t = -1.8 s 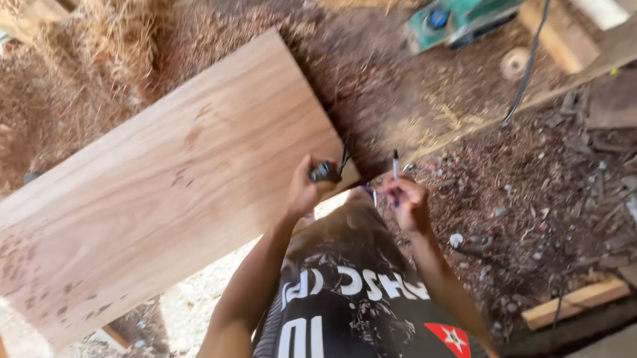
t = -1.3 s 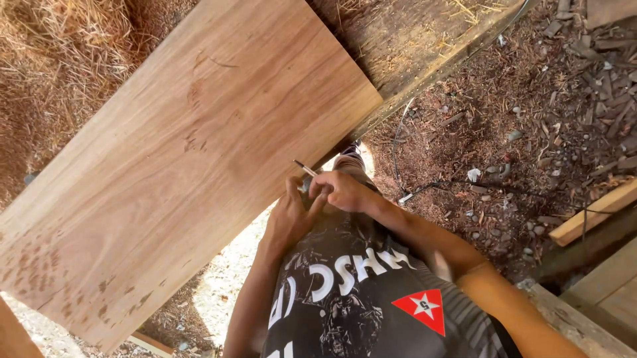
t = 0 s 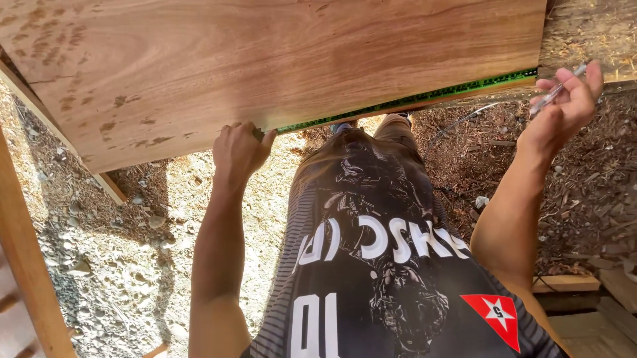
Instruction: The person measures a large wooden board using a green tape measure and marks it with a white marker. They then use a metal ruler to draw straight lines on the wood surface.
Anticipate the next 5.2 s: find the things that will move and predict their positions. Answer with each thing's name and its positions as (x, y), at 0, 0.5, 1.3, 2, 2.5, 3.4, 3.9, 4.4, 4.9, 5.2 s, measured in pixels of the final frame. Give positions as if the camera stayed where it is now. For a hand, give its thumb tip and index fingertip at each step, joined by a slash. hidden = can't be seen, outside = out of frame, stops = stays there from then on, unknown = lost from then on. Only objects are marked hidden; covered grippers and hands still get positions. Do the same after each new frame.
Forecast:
white marker pen: (557, 89) (471, 75) (504, 97) (443, 91) (416, 90) (391, 94) (358, 112) (358, 118) (353, 120) (352, 122)
left hand: (275, 131)/(257, 142) (270, 127)/(251, 136) stops
right hand: (562, 93)/(552, 78) (480, 87)/(458, 81) (483, 143)/(461, 119) (447, 124)/(414, 98) (421, 101)/(391, 84) (361, 100)/(361, 116) (335, 116)/(342, 129) (333, 118)/(343, 131) (332, 123)/(339, 133) (331, 122)/(337, 134)

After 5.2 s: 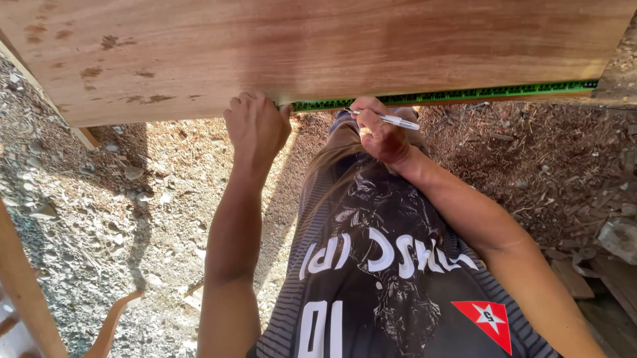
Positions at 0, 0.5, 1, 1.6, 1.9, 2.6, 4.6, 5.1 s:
black tape measure with green blade: (274, 108) (273, 109) (276, 109) (276, 109) (277, 111) (318, 80) (573, 152) (439, 144)
white marker pen: (383, 117) (383, 118) (385, 115) (390, 113) (463, 120) (581, 175) hidden hidden
left hand: (291, 110)/(262, 108) (290, 108)/(262, 109) (292, 108)/(263, 108) (292, 108)/(263, 110) (291, 110)/(264, 112) (330, 78)/(310, 78) (504, 117)/(511, 113) (373, 111)/(397, 98)
right hand: (359, 113)/(364, 128) (364, 121)/(363, 129) (360, 111)/(363, 127) (363, 116)/(364, 125) (432, 114)/(432, 131) (561, 155)/(556, 166) unknown

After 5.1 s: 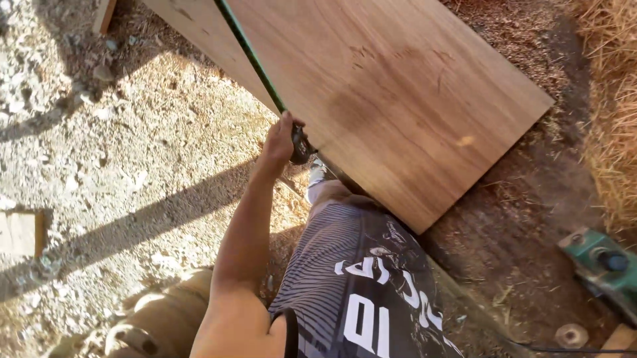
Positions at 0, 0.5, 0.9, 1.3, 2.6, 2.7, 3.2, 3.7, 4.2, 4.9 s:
black tape measure with green blade: (299, 145) (218, 28) (200, 40) stops
white marker pen: hidden hidden (390, 197) (320, 151) (321, 147) (330, 138) (289, 73) (286, 97) (316, 60) (301, 72)
dark metal L-shaped ruler (try square): hidden hidden (386, 207) (318, 158) (318, 98) (318, 100) (311, 96) stops
left hand: (285, 112)/(307, 128) (228, 35)/(227, 35) (259, 48)/(251, 28) (315, 164)/(325, 143) (297, 139)/(301, 142) (299, 138)/(303, 142) (294, 137)/(298, 142) stops

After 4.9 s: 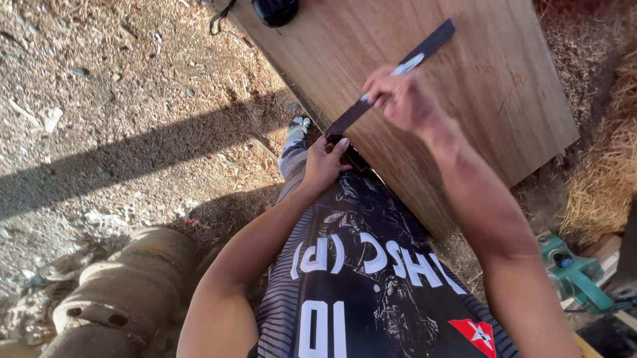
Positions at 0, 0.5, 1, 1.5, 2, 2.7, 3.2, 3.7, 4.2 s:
white marker pen: (392, 78) (357, 100) (375, 81) (426, 41) (453, 21) (476, 4) outside (445, 151) (501, 257)
dark metal L-shaped ruler (try square): (378, 89) (379, 88) (380, 86) (379, 84) (379, 84) (380, 84) (383, 84) (391, 93) (515, 208)
left hand: (346, 141)/(345, 139) (346, 139)/(345, 141) (345, 136)/(344, 139) (345, 140)/(344, 137) (344, 141)/(344, 138) (343, 142)/(343, 140) (344, 142)/(344, 142) (348, 146)/(346, 142) (471, 250)/(485, 210)
right hand: (387, 95)/(368, 105) (367, 121)/(349, 122) (385, 103)/(369, 104) (432, 59)/(407, 66) (458, 45)/(431, 47) (468, 19)/(449, 31) (468, 12)/(460, 19) (426, 164)/(419, 173) (460, 260)/(464, 216)

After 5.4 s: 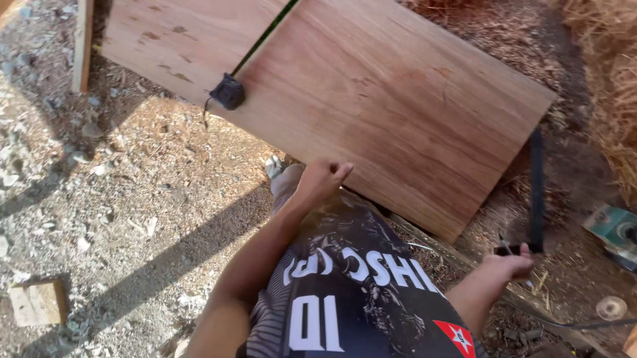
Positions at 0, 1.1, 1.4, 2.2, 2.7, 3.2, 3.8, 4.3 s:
black tape measure with green blade: (228, 92) (194, 134) (208, 135) (163, 70) (246, 31) (291, 36) (295, 31) (297, 29)
white marker pen: (515, 261) (307, 258) (287, 269) (301, 204) (312, 153) (382, 170) (397, 171) (396, 171)
dark metal L-shaped ruler (try square): (535, 204) (522, 234) stops
left hand: (352, 165)/(330, 181) (196, 152)/(213, 144) (209, 154)/(222, 144) (166, 94)/(182, 87) (258, 51)/(259, 45) (299, 54)/(300, 49) (303, 41)/(299, 32) (303, 38)/(297, 32)
right hand: (526, 254)/(527, 255) (308, 252)/(311, 243) (282, 259)/(291, 252) (292, 211)/(302, 198) (284, 159)/(311, 140) (364, 172)/(367, 152) (386, 161)/(380, 155) (387, 161)/(379, 155)

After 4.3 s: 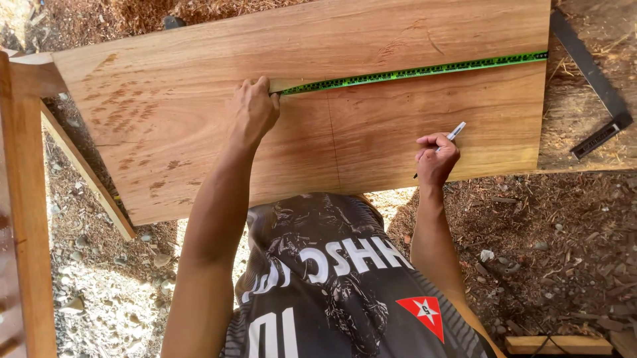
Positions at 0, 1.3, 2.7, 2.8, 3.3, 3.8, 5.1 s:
black tape measure with green blade: (267, 94) (279, 115) (91, 225) (90, 224) (98, 217) (100, 220) (94, 224)
white marker pen: (442, 147) (396, 127) (237, 210) (237, 207) (249, 214) (253, 210) (248, 207)
left hand: (276, 98)/(267, 95) (292, 118)/(292, 117) (98, 230)/(107, 232) (99, 227)/(105, 230) (104, 222)/(106, 225) (107, 224)/(113, 223) (102, 237)/(111, 222)
right hand: (426, 144)/(416, 144) (383, 147)/(366, 125) (230, 209)/(223, 198) (228, 211)/(222, 196) (237, 227)/(241, 203) (246, 230)/(246, 202) (243, 234)/(243, 204)

